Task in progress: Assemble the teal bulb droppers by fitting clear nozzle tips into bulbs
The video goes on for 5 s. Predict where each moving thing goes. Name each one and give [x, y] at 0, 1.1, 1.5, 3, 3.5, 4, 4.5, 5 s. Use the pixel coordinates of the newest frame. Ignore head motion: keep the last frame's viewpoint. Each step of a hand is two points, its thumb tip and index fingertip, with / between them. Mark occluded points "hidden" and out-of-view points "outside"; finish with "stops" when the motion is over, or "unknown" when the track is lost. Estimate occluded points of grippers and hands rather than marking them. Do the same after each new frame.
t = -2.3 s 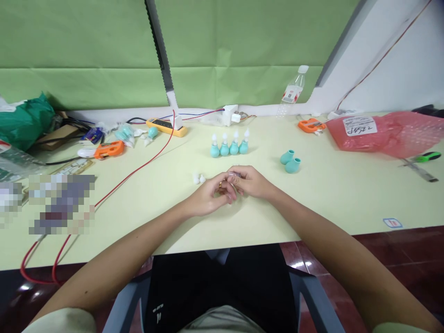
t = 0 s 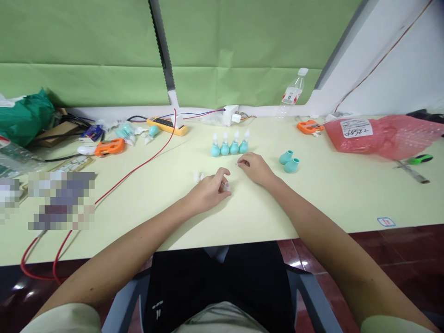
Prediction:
translucent white nozzle tip: [197, 177] hidden hidden [226, 177] stops
left hand: [230, 193]/[230, 178] [202, 180]/[212, 177] [209, 179]/[210, 182] [227, 179]/[227, 177] [227, 179]/[226, 177] [227, 179]/[227, 177] [229, 182]/[227, 182] [228, 179]/[226, 179]
right hand: [241, 163]/[237, 166] [244, 161]/[242, 161] [243, 161]/[241, 161] [228, 179]/[232, 178] [232, 176]/[230, 179] [229, 180]/[232, 176] stops

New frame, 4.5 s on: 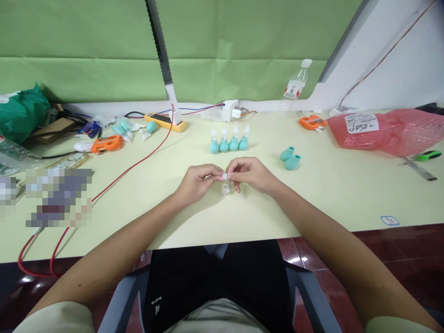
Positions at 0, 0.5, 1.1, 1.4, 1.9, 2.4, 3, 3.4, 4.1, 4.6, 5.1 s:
teal rubber bulb: [287, 154] [287, 154] [287, 154] [287, 154] [287, 154] [287, 154] hidden hidden [273, 135] [240, 165] [238, 173]
clear plastic collar: [225, 189] [225, 189] [225, 186] [233, 170] [231, 172] [231, 176] [230, 170] [224, 168] [217, 159] [219, 164] [225, 170]
translucent white nozzle tip: [224, 177] [224, 175] [214, 162] [222, 169] [223, 171] [224, 176] [224, 169] [218, 165] [211, 158] [213, 163] [219, 169]
left hand: [226, 179]/[224, 180] [226, 176]/[224, 176] [215, 164]/[211, 161] [222, 169]/[221, 168] [223, 172]/[222, 172] [220, 179]/[224, 181] [225, 173]/[225, 172] [218, 162]/[216, 165] [209, 155]/[204, 154] [217, 162]/[218, 160] [220, 165]/[217, 168]
right hand: [227, 180]/[230, 177] [226, 178]/[232, 175] [225, 193]/[224, 189] [230, 177]/[227, 177] [228, 176]/[226, 179] [228, 182]/[225, 184] [224, 176]/[226, 182] [273, 136]/[270, 143] [271, 141]/[274, 132] [231, 169]/[233, 166] [235, 176]/[234, 175]

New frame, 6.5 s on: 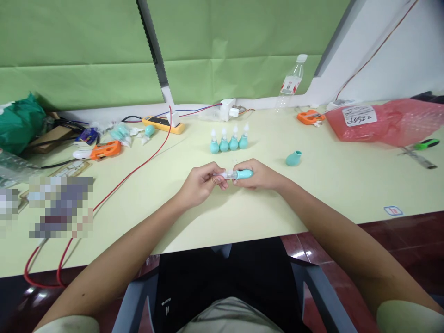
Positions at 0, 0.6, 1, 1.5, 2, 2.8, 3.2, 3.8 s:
teal rubber bulb: [244, 174] [244, 178] [241, 181] [238, 177] [260, 140] [253, 141] stops
clear plastic collar: [232, 175] [232, 176] [232, 177] [229, 171] [262, 135] [258, 134] [256, 134] [252, 135]
translucent white nozzle tip: [225, 175] [225, 175] [227, 176] [224, 167] [265, 129] [261, 128] [257, 128] [252, 128]
left hand: [226, 178]/[225, 179] [223, 178]/[228, 178] [222, 177]/[231, 181] [226, 175]/[227, 166] [201, 159]/[201, 151] [208, 174]/[208, 165] stops
right hand: [233, 184]/[235, 183] [233, 187]/[234, 187] [232, 191]/[234, 189] [226, 185]/[233, 186] [252, 142]/[250, 140] [253, 138]/[253, 135] unknown

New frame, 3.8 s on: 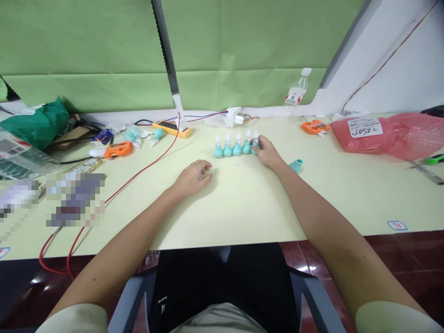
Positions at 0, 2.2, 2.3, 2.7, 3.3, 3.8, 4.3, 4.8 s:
right hand: [250, 146]/[253, 144] [253, 152]/[258, 143] [253, 150]/[259, 141] [251, 149]/[259, 139] [252, 149]/[257, 142] [252, 150]/[254, 140] [253, 152]/[256, 136] [268, 146]/[267, 134]

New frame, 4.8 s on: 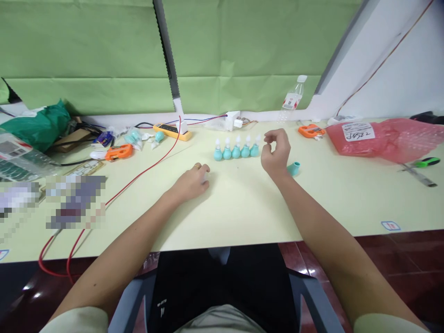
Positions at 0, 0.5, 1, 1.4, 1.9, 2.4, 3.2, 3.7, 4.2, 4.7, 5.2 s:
clear plastic collar: hidden hidden [226, 179] [229, 175] [222, 159] [223, 161] [224, 161] [224, 161] [226, 159] [230, 160] [230, 161]
left hand: [206, 182]/[209, 173] [224, 182]/[231, 179] [226, 181]/[227, 183] [227, 182]/[231, 179] [221, 179]/[226, 161] [227, 185]/[230, 161] [225, 183]/[230, 162] [226, 186]/[228, 160] [226, 187]/[227, 158] [225, 187]/[230, 160] [226, 189]/[231, 162]
right hand: [266, 149]/[265, 138] [244, 162]/[240, 163] [244, 166]/[242, 168] [237, 169]/[240, 171] [239, 157]/[236, 157] [229, 165]/[224, 165] [229, 164]/[226, 166] [225, 164]/[228, 165] [226, 165]/[229, 148] [227, 166]/[224, 158] [226, 166]/[227, 161]

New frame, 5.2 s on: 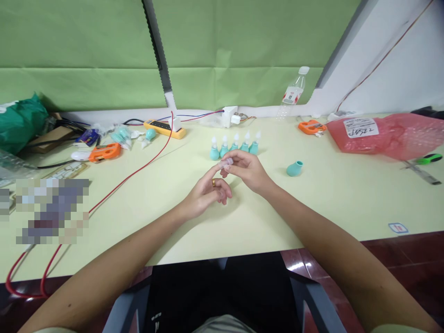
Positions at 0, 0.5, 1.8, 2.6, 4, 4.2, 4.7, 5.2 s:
clear plastic collar: [228, 163] [227, 162] [230, 172] [230, 172] [240, 164] [241, 165] [234, 168] [234, 168]
translucent white nozzle tip: hidden hidden hidden hidden [216, 183] [216, 177] [218, 172] [218, 176]
left hand: [224, 194]/[229, 163] [221, 190]/[228, 163] [230, 198]/[235, 178] [229, 198]/[234, 176] [217, 185]/[221, 184] [220, 179]/[219, 177] [222, 175]/[219, 172] [223, 177]/[219, 176]
right hand: [223, 168]/[224, 162] [223, 168]/[222, 161] [220, 179]/[234, 182] [219, 179]/[226, 183] [237, 167]/[235, 164] [237, 167]/[235, 170] [219, 171]/[222, 174] [218, 175]/[225, 175]

